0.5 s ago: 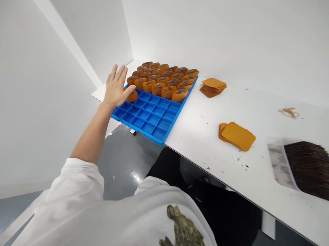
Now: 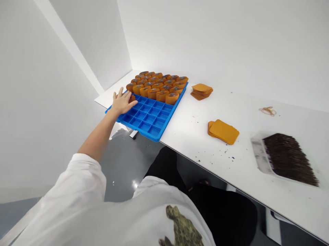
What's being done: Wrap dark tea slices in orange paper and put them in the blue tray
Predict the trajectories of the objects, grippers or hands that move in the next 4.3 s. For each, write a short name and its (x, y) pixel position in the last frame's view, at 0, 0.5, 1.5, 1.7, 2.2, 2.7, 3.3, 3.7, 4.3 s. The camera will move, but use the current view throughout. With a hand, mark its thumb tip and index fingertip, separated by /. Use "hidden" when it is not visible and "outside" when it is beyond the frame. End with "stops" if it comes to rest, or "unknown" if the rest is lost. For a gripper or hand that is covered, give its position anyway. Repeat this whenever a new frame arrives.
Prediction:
left hand: (138, 99)/(132, 90) (207, 235)/(206, 218) (229, 199)/(225, 196) (224, 193)/(227, 193) (215, 194)/(221, 194) (216, 194)/(222, 195) (214, 198)/(217, 198) (217, 204)/(218, 202) (215, 206)/(216, 202)

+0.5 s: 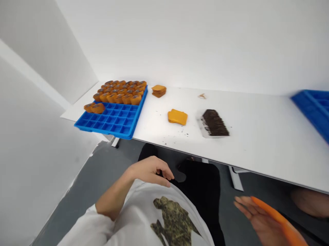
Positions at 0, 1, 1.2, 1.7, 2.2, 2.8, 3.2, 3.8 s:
left hand: (172, 192)/(173, 184) (180, 161)/(180, 161) (179, 159)/(181, 158) (176, 163)/(180, 162) (177, 163)/(181, 162) (175, 166)/(179, 166) (177, 169)/(179, 169) (176, 171)/(178, 169)
right hand: (279, 220)/(250, 204) (241, 152)/(240, 151) (234, 132)/(230, 132) (228, 127)/(221, 127) (223, 125)/(219, 122) (222, 123)/(217, 126) (221, 123)/(216, 128) (226, 123)/(219, 126)

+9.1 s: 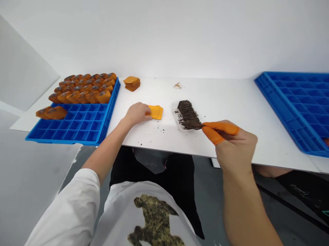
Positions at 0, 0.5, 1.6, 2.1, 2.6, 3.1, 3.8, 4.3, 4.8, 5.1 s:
orange paper pouch: (153, 111) (153, 106) (163, 100) (167, 98) (159, 103) (120, 119) (71, 114) (69, 114) stops
dark tea slice: (194, 125) (194, 98) (168, 97) (170, 95) (160, 100) (119, 118) hidden hidden hidden hidden
left hand: (155, 114)/(151, 114) (148, 106)/(148, 110) (163, 103)/(162, 105) (162, 101)/(161, 101) (156, 102)/(156, 99) (113, 119)/(117, 122) (63, 113)/(68, 113) (66, 114)/(66, 110) (139, 124)/(136, 123) (131, 121)/(132, 123)
right hand: (202, 128)/(205, 124) (202, 99)/(205, 97) (179, 97)/(179, 106) (179, 97)/(174, 97) (171, 102)/(167, 102) (125, 116)/(126, 118) (123, 126)/(122, 122) (146, 130)/(147, 126) (205, 128)/(208, 124) (207, 126)/(207, 122)

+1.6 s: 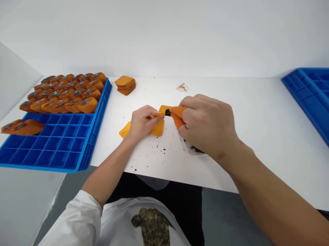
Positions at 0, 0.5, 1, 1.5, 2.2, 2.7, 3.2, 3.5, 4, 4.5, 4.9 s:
orange paper pouch: (161, 113) (167, 112) (155, 121) (100, 146) (47, 128) (42, 131) (40, 130) stops
orange paper pouch: (125, 131) (125, 131) (125, 131) (125, 131) (125, 131) (125, 131) (130, 134) (128, 132) (121, 145) (126, 144) (129, 143)
dark tea slice: (168, 112) (172, 108) (157, 118) (98, 146) hidden hidden hidden hidden hidden hidden hidden
left hand: (161, 116)/(160, 119) (160, 115)/(159, 115) (151, 121)/(152, 116) (87, 152)/(97, 150) (36, 128)/(43, 127) (36, 132)/(37, 126) (133, 140)/(129, 137) (122, 137)/(124, 137) (120, 147)/(119, 148) (123, 148)/(124, 145) (125, 148)/(126, 149)
right hand: (185, 114)/(185, 126) (184, 112)/(177, 112) (173, 121)/(167, 121) (106, 144)/(109, 143) (105, 157)/(104, 150) (138, 162)/(140, 154) (223, 161)/(227, 154) (226, 159)/(225, 151) (203, 134)/(198, 129) (201, 133)/(195, 134) (221, 126)/(223, 125)

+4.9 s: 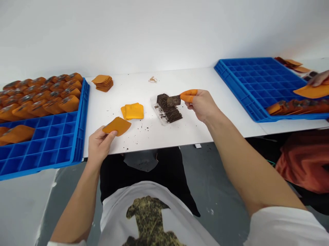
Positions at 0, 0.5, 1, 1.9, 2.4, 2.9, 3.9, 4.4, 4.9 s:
orange paper pouch: (117, 126) (144, 126) (139, 126) (116, 136) (64, 146) (28, 133) stops
dark tea slice: (174, 100) (151, 125) (138, 129) (114, 135) hidden hidden hidden hidden hidden
left hand: (115, 131)/(116, 133) (139, 130)/(133, 138) (136, 130)/(133, 135) (108, 140)/(108, 139) (47, 148)/(56, 150) (18, 134)/(23, 135) (140, 181)/(136, 180) unknown
right hand: (179, 99)/(181, 98) (164, 118)/(159, 123) (148, 126)/(151, 139) (123, 131)/(122, 132) (79, 144)/(77, 144) (111, 141)/(109, 138) (161, 167)/(160, 168) unknown

